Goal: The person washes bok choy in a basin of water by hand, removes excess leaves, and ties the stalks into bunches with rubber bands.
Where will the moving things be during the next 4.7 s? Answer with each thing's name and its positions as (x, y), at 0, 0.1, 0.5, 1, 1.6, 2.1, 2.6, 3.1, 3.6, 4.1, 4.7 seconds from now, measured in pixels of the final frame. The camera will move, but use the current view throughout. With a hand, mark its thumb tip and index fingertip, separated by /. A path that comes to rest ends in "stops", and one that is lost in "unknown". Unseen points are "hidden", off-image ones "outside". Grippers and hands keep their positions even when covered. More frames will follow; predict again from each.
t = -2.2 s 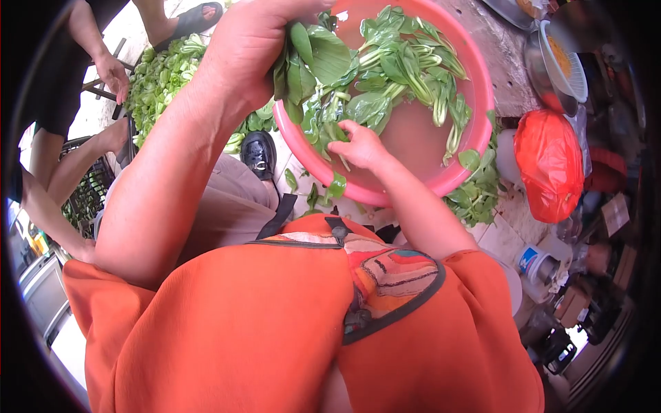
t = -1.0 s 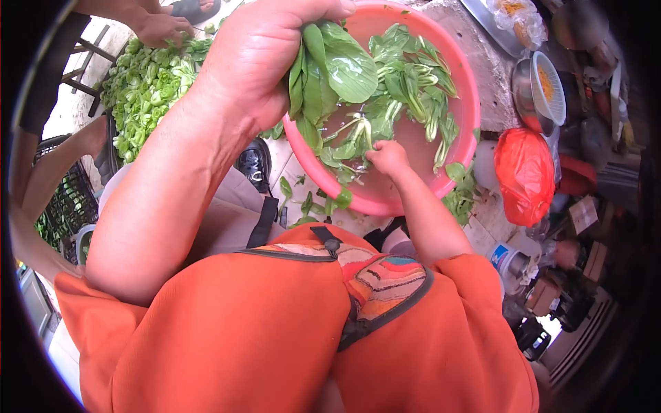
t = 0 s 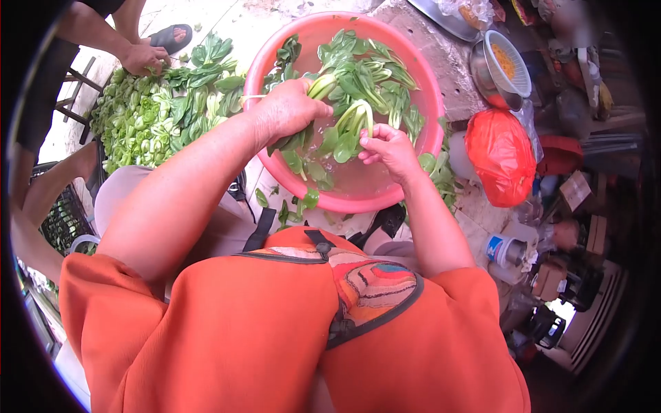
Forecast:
bunch of bok choy: (306, 112) (319, 122) (345, 134) (351, 168) (340, 162) (356, 159) (333, 79) (332, 68) (332, 76) (332, 85) (318, 63)
bok choy stalk: hidden hidden hidden hidden hidden hidden (362, 112) (361, 123) (339, 138) (341, 155) hidden
left hand: (329, 112)/(325, 100) (341, 124)/(336, 111) (366, 116)/(369, 114) (380, 155)/(385, 152) (372, 162)/(364, 158) (371, 150)/(383, 144) (352, 66)/(346, 74) (352, 54)/(344, 63) (354, 67)/(340, 74) (359, 76)/(343, 83) (345, 50)/(330, 63)
right hand: (362, 139)/(363, 137) (369, 138)/(368, 135) (385, 155)/(375, 144) (382, 134)/(380, 118) (356, 119)/(356, 117) (375, 134)/(360, 124) (371, 123)/(380, 107) (376, 115)/(377, 111) (362, 150)/(359, 139) (366, 159)/(367, 148) (332, 120)/(327, 115)

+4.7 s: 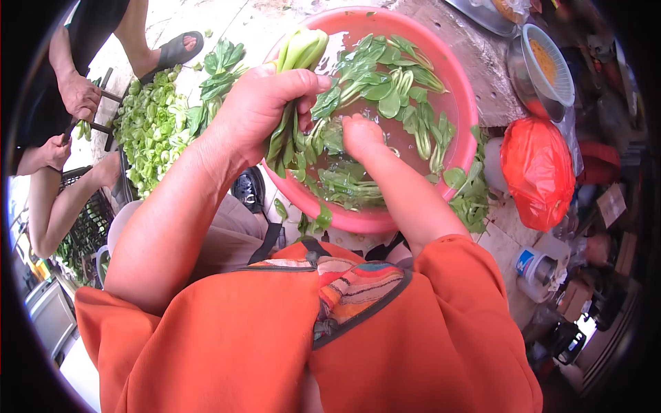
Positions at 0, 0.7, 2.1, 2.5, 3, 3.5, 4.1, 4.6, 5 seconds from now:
bunch of bok choy: (292, 98) (303, 122) (316, 162) (323, 164) (325, 150) (319, 118) (323, 130) (321, 118) (299, 92)
bok choy stalk: (330, 136) (353, 129) (349, 171) (347, 169) (355, 150) (352, 104) hidden hidden hidden
left hand: (325, 76)/(309, 94) (329, 114)/(323, 101) (348, 153)/(363, 150) (350, 143)/(367, 144) (338, 113)/(366, 123) (307, 67)/(349, 73) (329, 91)/(361, 89) (336, 83)/(349, 80) (295, 47)/(323, 57)
right hand: (350, 132)/(345, 125) (370, 130)/(365, 130) (382, 128)/(376, 115) (378, 118)/(375, 107) (350, 160)/(364, 144) (332, 198)/(339, 187) (382, 175)/(375, 167) (371, 148)/(366, 144) (320, 218)/(326, 210)

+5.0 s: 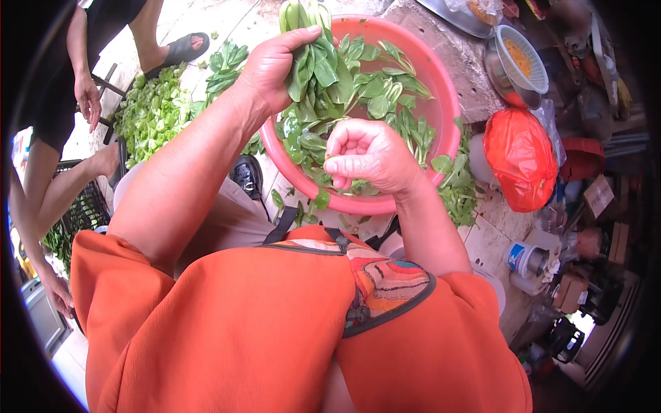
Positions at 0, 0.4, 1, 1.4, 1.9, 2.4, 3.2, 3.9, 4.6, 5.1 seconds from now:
bunch of bok choy: (314, 62) (344, 95) (360, 108) (378, 122) (378, 116) (395, 148) (349, 110) (341, 58) (342, 56) (329, 73)
left hand: (315, 27)/(334, 37) (359, 78)/(371, 73) (366, 122)/(372, 104) (382, 138)/(388, 119) (395, 114)/(411, 105) (417, 141)/(431, 138) (381, 117)/(379, 107) (369, 46)/(357, 51) (365, 59)/(353, 59) (355, 77)/(347, 71)
right hand: (330, 157)/(336, 152) (400, 89)/(400, 89) (403, 123)/(409, 131) (412, 137)/(413, 137) (479, 200)/(474, 194) (433, 134)/(434, 109) (471, 191)/(470, 185) (378, 154)/(376, 143) (380, 106)/(380, 113) (383, 108)/(382, 108)

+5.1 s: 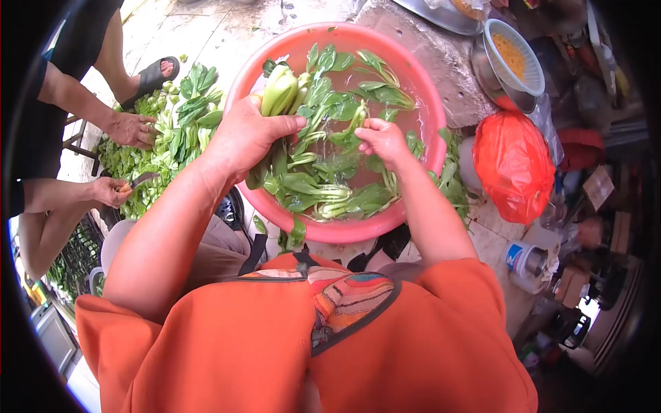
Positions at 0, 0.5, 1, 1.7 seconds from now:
bunch of bok choy: (275, 119) (297, 165) (308, 194) (342, 229)
small bok choy stalk: (349, 132) (335, 161) hidden hidden
left hand: (304, 121)/(297, 112) (329, 155)/(332, 137) (331, 185)/(342, 178) (357, 255)/(370, 234)
right hand: (356, 131)/(355, 129) (343, 163)/(337, 150) (346, 212)/(348, 183) (359, 199)/(370, 194)

